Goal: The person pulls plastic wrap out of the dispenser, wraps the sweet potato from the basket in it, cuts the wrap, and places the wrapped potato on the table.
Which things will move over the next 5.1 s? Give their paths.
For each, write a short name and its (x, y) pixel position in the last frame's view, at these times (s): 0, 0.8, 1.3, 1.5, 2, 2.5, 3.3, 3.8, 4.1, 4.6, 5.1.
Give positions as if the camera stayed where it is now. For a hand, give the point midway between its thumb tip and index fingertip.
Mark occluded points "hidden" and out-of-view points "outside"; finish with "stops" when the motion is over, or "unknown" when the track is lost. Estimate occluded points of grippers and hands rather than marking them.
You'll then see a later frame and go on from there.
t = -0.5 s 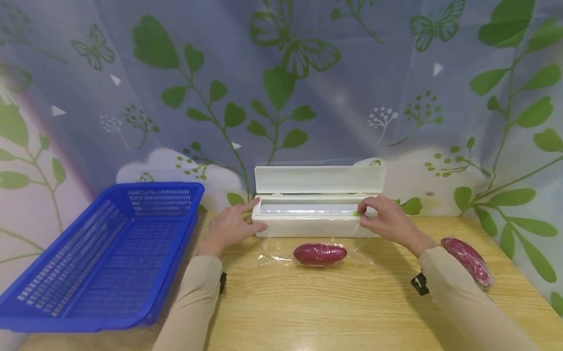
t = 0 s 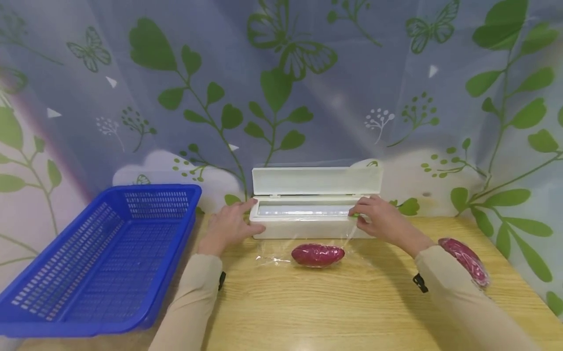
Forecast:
purple sweet potato: (318, 255) (318, 255) (318, 255) (318, 255) (322, 269) (327, 282) (324, 274) stops
clear plastic wrap sheet: (312, 249) (312, 249) (312, 249) (321, 261) (320, 260) (324, 277) (321, 271) stops
green slide cutter: (354, 215) (373, 215) (386, 215) stops
left hand: (263, 210) (264, 211) (261, 211) (291, 250) (312, 266) (316, 270) (311, 262) (309, 265) stops
right hand: (351, 216) (380, 217) (365, 253) (345, 274) (330, 267) (330, 281) (323, 270) (328, 269) (336, 267) (338, 252) (320, 259)

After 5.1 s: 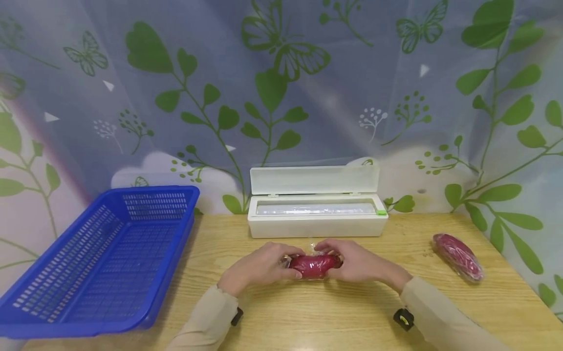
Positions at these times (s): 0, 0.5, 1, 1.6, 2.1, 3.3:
purple sweet potato: (314, 265) (310, 269) (308, 279) (315, 266) (313, 269) (423, 250)
clear plastic wrap sheet: (314, 263) (309, 269) (305, 277) (315, 266) (313, 269) (423, 250)
left hand: (303, 262) (299, 264) (286, 258) (307, 260) (309, 260) (259, 256)
right hand: (317, 257) (308, 268) (307, 275) (319, 263) (315, 270) (413, 250)

